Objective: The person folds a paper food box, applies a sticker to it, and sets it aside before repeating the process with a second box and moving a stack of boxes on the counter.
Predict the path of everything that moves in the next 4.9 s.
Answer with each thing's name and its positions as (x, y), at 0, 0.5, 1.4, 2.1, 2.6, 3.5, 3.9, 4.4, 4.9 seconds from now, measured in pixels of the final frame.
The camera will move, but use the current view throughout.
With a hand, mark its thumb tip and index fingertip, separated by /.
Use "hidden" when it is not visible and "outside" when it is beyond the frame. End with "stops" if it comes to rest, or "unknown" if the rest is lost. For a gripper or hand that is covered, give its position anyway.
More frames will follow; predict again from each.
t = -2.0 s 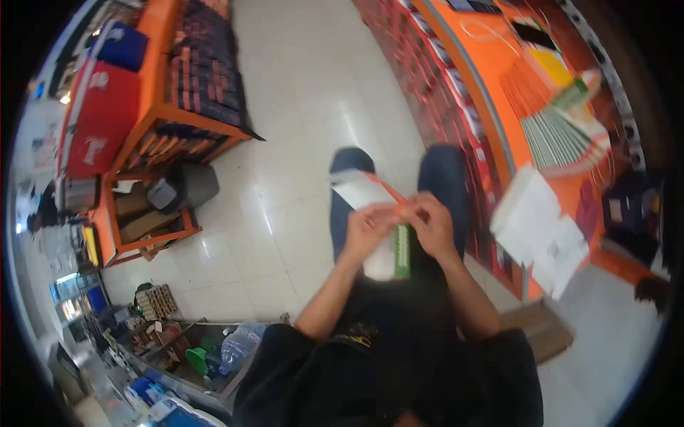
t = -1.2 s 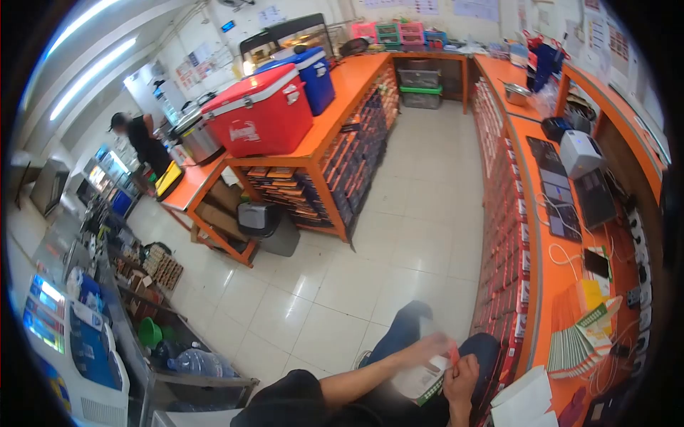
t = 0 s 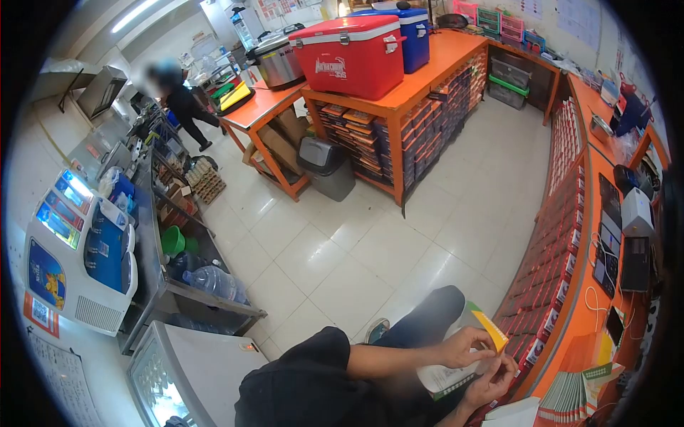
white paper food box with orange, green and yellow sides: (462, 361) (468, 360) (467, 370) (463, 364) (462, 352) (445, 340) (440, 345) (444, 344) (440, 337)
left hand: (491, 354)/(497, 349) (481, 353)/(487, 346) (480, 356)/(477, 357) (477, 353)/(482, 348) (481, 355)/(491, 347) (436, 377)/(438, 375) (437, 370)/(436, 371) stops
right hand: (499, 361)/(502, 358) (496, 356)/(494, 354) (493, 359)/(495, 359) (494, 357)/(495, 360) (489, 358)/(489, 359) (458, 374)/(455, 375) (450, 378)/(448, 380) (448, 375)/(447, 374) (448, 376)/(448, 380)

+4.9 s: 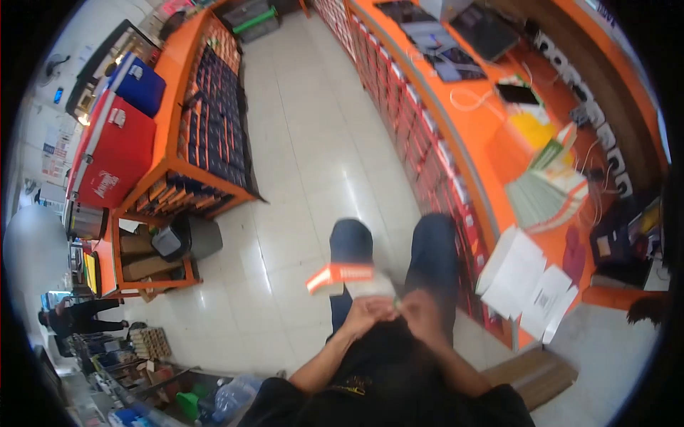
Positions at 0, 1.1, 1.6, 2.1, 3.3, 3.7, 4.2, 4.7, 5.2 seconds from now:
white paper food box with orange, green and yellow sides: (358, 285) (365, 283) (348, 276) (357, 291) (361, 282) (362, 284) (408, 296) (386, 322) (390, 322)
left hand: (391, 307)/(394, 303) (386, 282)/(382, 274) (378, 273)/(380, 265) (389, 287)/(382, 273) (393, 285)/(389, 272) (399, 292)/(392, 276) (379, 295)/(361, 269) (364, 264)/(387, 271) (380, 275)/(390, 279)
right hand: (402, 304)/(406, 306) (394, 314)/(398, 310) (395, 285)/(395, 275) (397, 271)/(400, 268) (403, 279)/(404, 280) (400, 282)/(402, 281) (436, 284)/(431, 270) (432, 274)/(415, 273) (420, 258)/(408, 263)

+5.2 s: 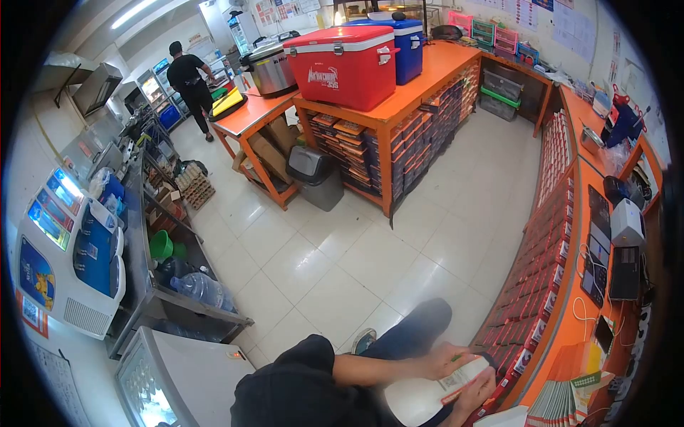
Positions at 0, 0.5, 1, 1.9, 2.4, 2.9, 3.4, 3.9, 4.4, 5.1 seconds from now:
white paper food box with orange, green and yellow sides: (440, 389) (445, 383) (454, 375) (611, 329) (580, 398) (573, 389) (580, 384) stops
white paper food box with orange, green and yellow sides: (504, 420) (504, 420) (504, 420) (504, 420) (504, 420) (504, 420) (504, 420) (504, 420) (504, 420) outside
left hand: (473, 357)/(469, 365) (476, 350)/(471, 352) (440, 371)/(436, 370) (608, 344)/(606, 332) (574, 394)/(590, 376) (566, 379)/(583, 371) outside/(550, 409) outside outside outside
right hand: (491, 369)/(477, 366) (470, 371)/(471, 367) (461, 387)/(445, 383) outside outside outside (545, 398)/(560, 390) (539, 398)/(557, 389) (537, 397)/(557, 390) outside

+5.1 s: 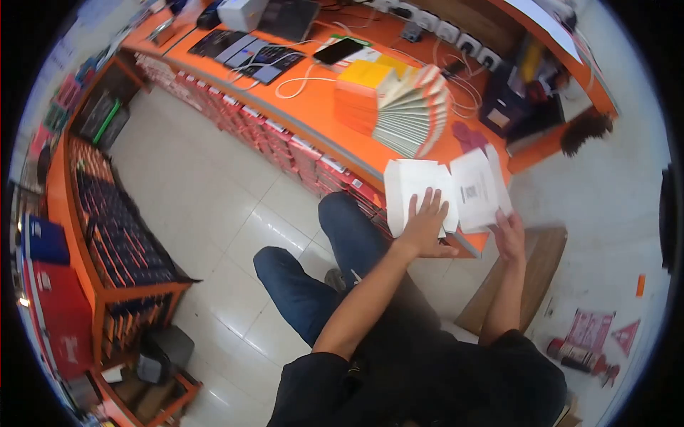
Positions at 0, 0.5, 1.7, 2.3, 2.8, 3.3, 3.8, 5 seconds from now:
white paper food box with orange, green and yellow sides: (449, 194) (421, 161) (277, 296) (275, 304) (281, 309) (283, 314) (290, 297) (233, 276)
left hand: (454, 247)/(446, 203) (417, 183)/(412, 177) (293, 309)/(286, 300) (295, 295)/(285, 290) (301, 294)/(286, 283) (302, 295)/(293, 285) (306, 290)/(301, 279) (308, 300)/(303, 301)
right hand: (497, 215)/(495, 203) (431, 248)/(460, 179) (303, 289)/(295, 284) (306, 277)/(294, 270) (306, 273)/(302, 271) (303, 291)/(302, 285) (318, 267)/(319, 266) (319, 282)/(315, 276)

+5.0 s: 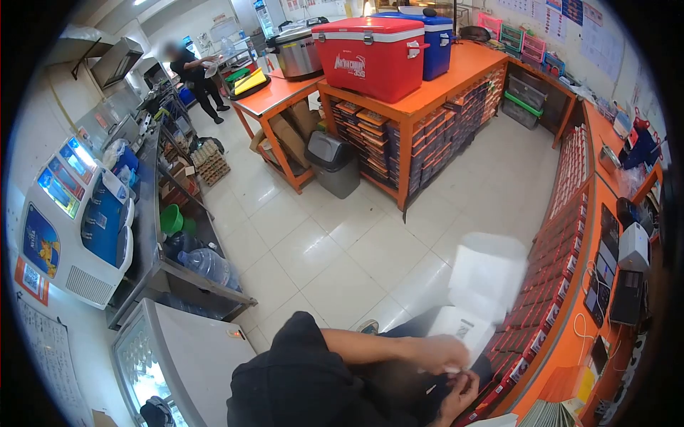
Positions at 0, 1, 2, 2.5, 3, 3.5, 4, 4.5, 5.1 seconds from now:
white paper food box with orange, green and yellow sides: (476, 304) (435, 328) (449, 326) (446, 327) (453, 331) (446, 334) (456, 339) (441, 351) (436, 359)
left hand: (448, 367)/(449, 363) (414, 385)/(415, 381) (421, 380)/(421, 380) (424, 377)/(423, 379) (417, 382)/(421, 378) (419, 381)/(422, 376) (434, 370)/(437, 364) (440, 360)/(438, 357) (449, 361)/(451, 360)
right hand: (458, 374)/(459, 369) (433, 380)/(432, 384) (430, 380)/(428, 381) (428, 379)/(429, 381) (423, 383)/(424, 387) (431, 384)/(429, 384) (425, 378)/(427, 381) (460, 358)/(458, 363) (462, 363)/(460, 362)

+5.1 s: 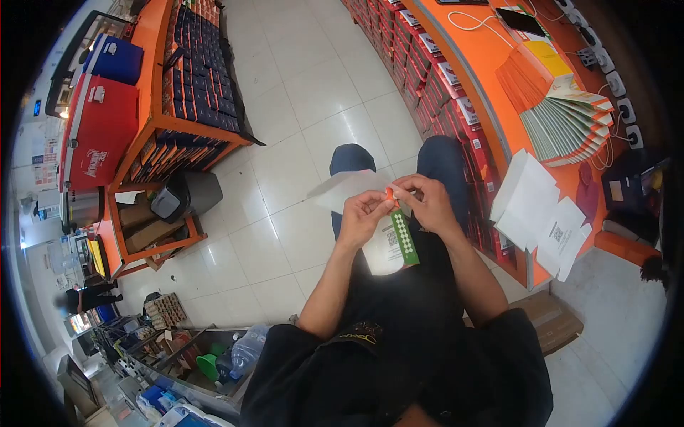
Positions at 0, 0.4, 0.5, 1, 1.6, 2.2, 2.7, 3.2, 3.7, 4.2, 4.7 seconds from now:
white paper food box with orange, green and yellow sides: (376, 219) (378, 221) (375, 221) (385, 220) (386, 222) (386, 223) (390, 224) (390, 224) (386, 225) (367, 220) (375, 200)
left hand: (390, 202)/(392, 198) (391, 205)/(390, 197) (389, 204)/(387, 195) (396, 207)/(393, 198) (382, 192)/(379, 191) (390, 199)/(388, 186) (391, 192)/(394, 183) (389, 194)/(394, 190) (386, 190)/(390, 189) (383, 199)/(383, 187) (391, 207)/(386, 186)
right hand: (398, 192)/(398, 191) (398, 201)/(396, 198) (398, 203)/(395, 199) (406, 199)/(406, 194) (403, 185)/(407, 180) (402, 187)/(401, 187) (403, 182)/(404, 184) (397, 186)/(404, 189) (395, 183)/(400, 186) (394, 196)/(395, 192) (397, 198)/(403, 198)

